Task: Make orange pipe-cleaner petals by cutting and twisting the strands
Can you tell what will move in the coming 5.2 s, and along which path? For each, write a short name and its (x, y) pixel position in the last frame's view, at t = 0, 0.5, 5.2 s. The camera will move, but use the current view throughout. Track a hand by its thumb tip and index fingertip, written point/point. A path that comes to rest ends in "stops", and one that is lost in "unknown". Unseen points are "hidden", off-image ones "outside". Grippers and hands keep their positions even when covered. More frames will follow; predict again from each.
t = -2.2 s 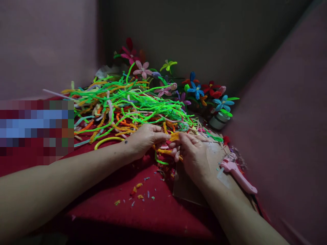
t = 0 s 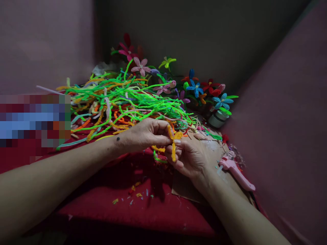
orange pipe-cleaner petal: (176, 138) (177, 138) (193, 144)
right hand: (174, 144)/(172, 146) (171, 144)/(170, 143) (194, 154)/(188, 148)

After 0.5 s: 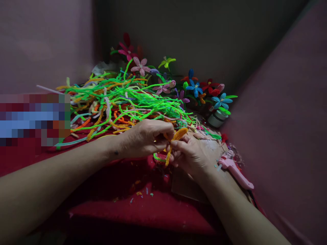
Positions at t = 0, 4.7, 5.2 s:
orange pipe-cleaner petal: (176, 137) (193, 143) (188, 132)
right hand: (171, 143)/(169, 142) (193, 153)/(188, 147) (188, 141)/(184, 136)

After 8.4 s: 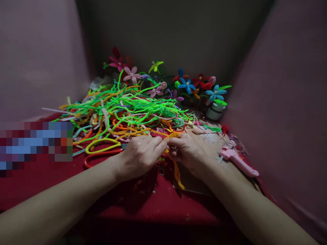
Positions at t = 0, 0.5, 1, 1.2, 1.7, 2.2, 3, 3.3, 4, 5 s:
orange pipe-cleaner petal: (171, 136) (170, 136) (173, 134) (172, 133) (171, 138) (171, 135) (173, 134) (172, 130) hidden (200, 134)
left hand: (163, 148)/(166, 148) (163, 142)/(160, 145) (164, 145)/(162, 147) (159, 130)/(160, 139) (162, 147)/(158, 158) (161, 137)/(164, 150) (166, 141)/(163, 148) (166, 143)/(160, 153) (178, 134)/(177, 136) (154, 124)/(154, 125)
right hand: (165, 142)/(172, 148) (165, 140)/(164, 142) (165, 140)/(174, 148) (165, 137)/(169, 144) (164, 142)/(164, 145) (164, 138)/(167, 142) (167, 137)/(164, 140) (171, 129)/(165, 135) (159, 161)/(156, 159) (177, 125)/(176, 131)

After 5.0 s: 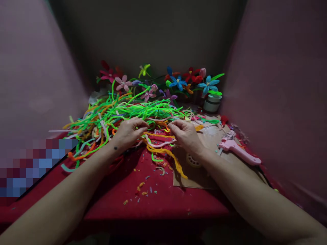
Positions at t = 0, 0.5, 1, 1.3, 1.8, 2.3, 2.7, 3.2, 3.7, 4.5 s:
scissors with red and yellow handles: (105, 157) (105, 157) (105, 157) (105, 157) (105, 157) (105, 157) (105, 157) (105, 157) (112, 159) (133, 149)
long orange pipe cleaner: (159, 122) (156, 125) (154, 116) (147, 115) (160, 121) (147, 123) (147, 126) (155, 124) stops
left hand: (148, 128)/(149, 129) (145, 136)/(145, 138) (136, 119)/(137, 118) (123, 112)/(121, 114) (155, 134)/(159, 125) (155, 131)/(151, 135) (156, 131)/(150, 137) (134, 128)/(133, 133) (114, 155)/(119, 151) (120, 152)/(133, 141)
right hand: (169, 126)/(169, 131) (172, 135)/(170, 137) (178, 119)/(177, 120) (177, 120)/(176, 123) (160, 135)/(163, 138) (159, 139)/(157, 144) (157, 146)/(158, 146) (158, 143)/(161, 142) (159, 141)/(161, 139) (159, 141)/(162, 140)

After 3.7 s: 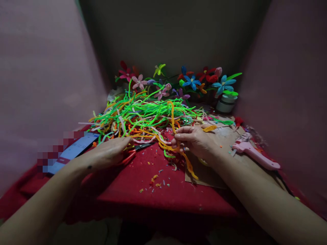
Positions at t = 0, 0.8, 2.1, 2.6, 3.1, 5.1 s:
scissors with red and yellow handles: (131, 150) (150, 143) (152, 141) (155, 140) (156, 142) (143, 144)
left hand: (131, 147)/(135, 144) (138, 145)/(148, 135) (143, 143)/(149, 137) (147, 141)/(149, 140) (149, 142)/(147, 146) (148, 143)/(148, 141)

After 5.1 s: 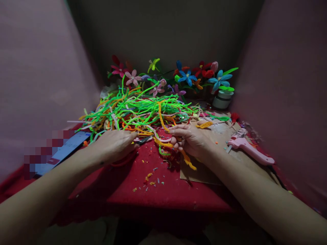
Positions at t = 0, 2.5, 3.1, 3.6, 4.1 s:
scissors with red and yellow handles: (136, 143) (124, 141) (142, 142) stops
long orange pipe cleaner: (161, 118) (156, 119) (155, 118) stops
left hand: (142, 142)/(142, 139) (117, 146)/(124, 139) (131, 149)/(139, 136) (132, 148)/(142, 138) (128, 150)/(139, 138)

